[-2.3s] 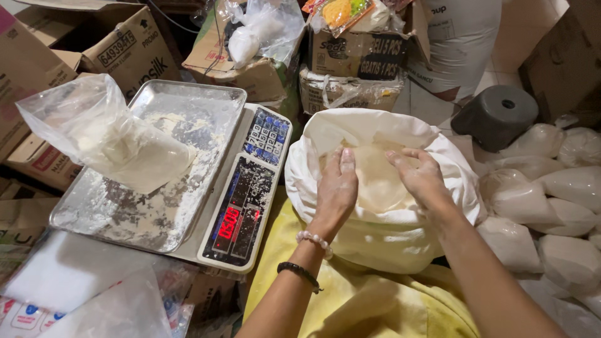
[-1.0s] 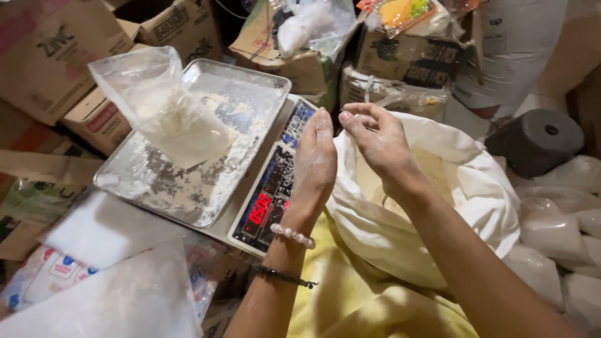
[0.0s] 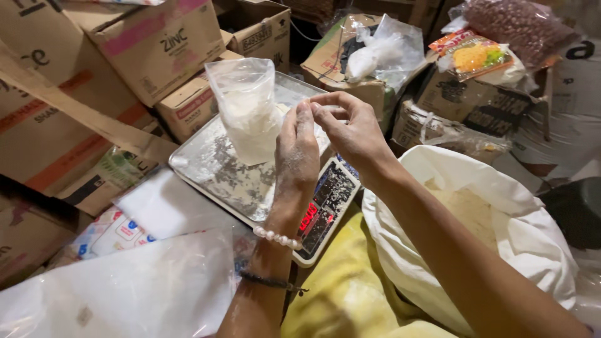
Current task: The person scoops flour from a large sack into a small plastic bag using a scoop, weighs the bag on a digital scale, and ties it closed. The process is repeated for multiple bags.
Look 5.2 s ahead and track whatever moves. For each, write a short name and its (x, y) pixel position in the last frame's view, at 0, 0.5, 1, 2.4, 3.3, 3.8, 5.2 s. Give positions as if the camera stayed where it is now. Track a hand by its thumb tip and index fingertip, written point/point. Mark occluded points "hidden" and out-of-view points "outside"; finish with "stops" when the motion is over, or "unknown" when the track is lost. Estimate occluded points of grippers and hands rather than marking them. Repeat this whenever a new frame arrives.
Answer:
left hand: (301, 105)/(315, 103) (253, 101)/(264, 93) (229, 108)/(250, 104) (200, 107)/(218, 119) (191, 69)/(186, 68) (188, 63)/(185, 55) (209, 62)/(182, 28)
right hand: (313, 107)/(311, 102) (273, 99)/(279, 98) (258, 96)/(266, 96) (267, 74)/(265, 102) (244, 42)/(243, 43) (241, 30)/(244, 28) (253, 11)/(262, 12)

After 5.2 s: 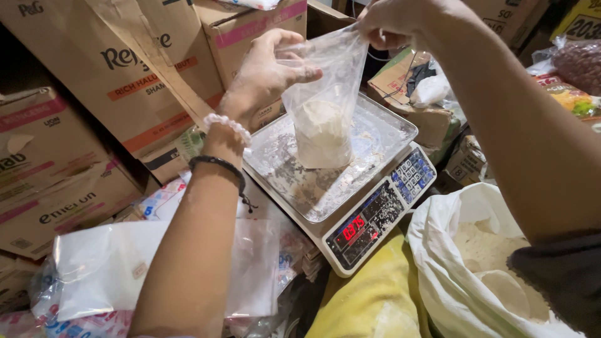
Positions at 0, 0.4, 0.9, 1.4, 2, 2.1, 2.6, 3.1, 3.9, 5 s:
clear plastic bag of flour: (323, 127) (319, 129) (322, 143) (329, 148) (333, 157) (333, 160) (332, 163) (325, 162) (323, 167) (326, 160)
left hand: (321, 72)/(301, 40) (310, 69)/(311, 58) (347, 67)/(350, 60) (342, 143)/(330, 114) (336, 112)/(314, 99) (336, 114)/(313, 99) (332, 124)/(317, 118) (341, 112)/(342, 129) (326, 130)/(336, 136) (331, 104)/(346, 84)
right hand: (360, 33)/(369, 35) (370, 79)/(373, 29) (300, 119)/(305, 104) (313, 77)/(309, 86) (304, 86)/(313, 81) (302, 85)/(310, 81) (313, 61)/(299, 78) (342, 43)/(334, 73) (310, 127)/(337, 123) (339, 107)/(331, 97)

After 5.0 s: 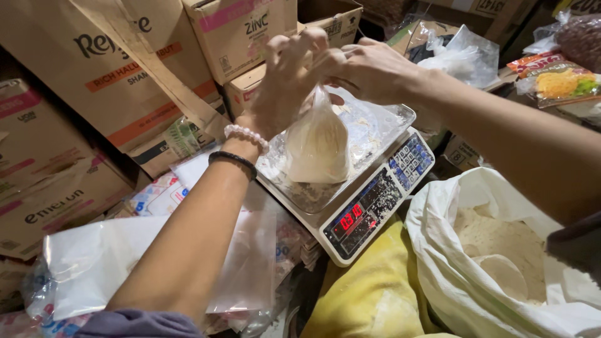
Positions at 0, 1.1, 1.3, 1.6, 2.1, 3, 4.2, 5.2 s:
clear plastic bag of flour: (318, 144) (326, 122) (325, 127) (315, 129) (324, 125) (322, 137) (318, 140) (323, 135)
left hand: (322, 84)/(337, 60) (311, 65)/(308, 66) (315, 67)/(307, 73) (312, 74)/(310, 81) (323, 93)/(323, 98) (321, 112)/(318, 108) (302, 116)/(305, 107) (313, 94)/(319, 89)
right hand: (331, 86)/(322, 76) (322, 55)/(324, 61) (327, 64)/(319, 76) (319, 66)/(313, 85) (329, 100)/(315, 108) (334, 100)/(332, 96) (308, 112)/(310, 95) (327, 96)/(331, 91)

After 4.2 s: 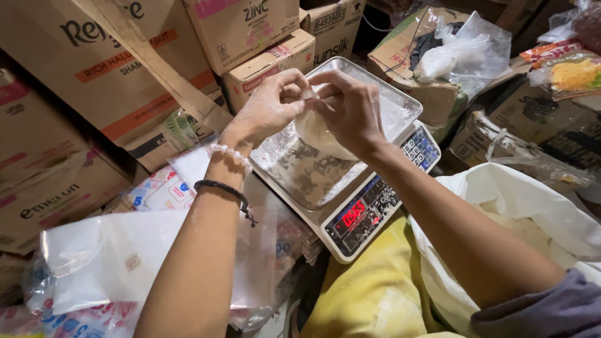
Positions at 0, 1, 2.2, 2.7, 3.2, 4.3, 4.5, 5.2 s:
clear plastic bag of flour: (321, 131) (327, 126) (333, 128) (333, 129) (339, 127) (347, 122) (348, 121) (336, 109)
left hand: (305, 106)/(309, 96) (317, 82)/(323, 77) (328, 74)/(326, 79) (327, 70)/(327, 71) (335, 75)/(340, 78) (339, 73)/(341, 80) (343, 73)/(339, 75) (303, 94)/(302, 84)
right hand: (311, 101)/(314, 84) (332, 85)/(336, 79) (327, 92)/(344, 92) (329, 78)/(334, 75) (342, 69)/(342, 72) (337, 57)/(346, 61) (342, 53)/(351, 57) (385, 84)/(367, 92)

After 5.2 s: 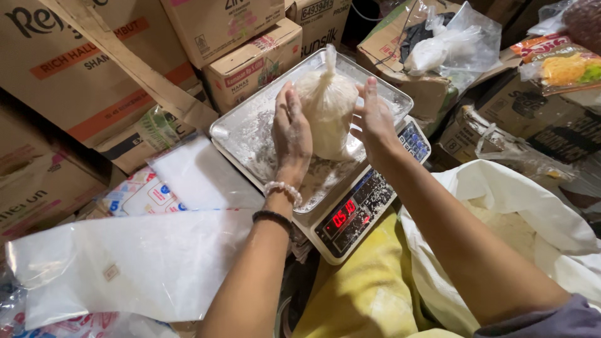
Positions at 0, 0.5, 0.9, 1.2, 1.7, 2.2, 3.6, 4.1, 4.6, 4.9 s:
clear plastic bag of flour: (329, 113) (329, 113) (329, 113) (329, 113) (329, 113) (325, 105) (366, 97) (433, 100) (553, 132) outside
left hand: (289, 91)/(288, 80) (249, 103)/(252, 96) (252, 103)/(255, 95) (247, 102)/(248, 94) (261, 102)/(260, 99) (287, 116)/(290, 106) (325, 104)/(326, 85) (362, 99)/(358, 80) (449, 108)/(455, 88) (509, 126)/(519, 106)
right hand: (375, 80)/(356, 88) (418, 82)/(409, 71) (412, 75)/(405, 74) (412, 79)/(405, 68) (387, 90)/(374, 86) (362, 94)/(343, 108) (417, 88)/(373, 100) (488, 98)/(430, 86) outside/(518, 107) outside/(573, 132)

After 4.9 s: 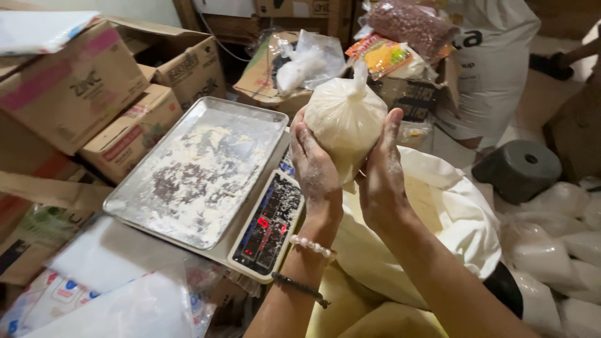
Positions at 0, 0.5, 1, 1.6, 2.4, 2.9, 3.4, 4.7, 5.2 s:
clear plastic bag of flour: (345, 120) (431, 131) (518, 147) outside outside hidden hidden hidden hidden
left hand: (299, 123)/(309, 105) (382, 127)/(394, 109) (468, 135)/(485, 124) (592, 150)/outside outside outside outside (572, 154)/(592, 155) (490, 142)/(512, 139)
right hand: (399, 117)/(355, 109) (498, 139)/(440, 123) (596, 170)/(525, 150) outside outside outside outside outside (564, 151)/(515, 128)

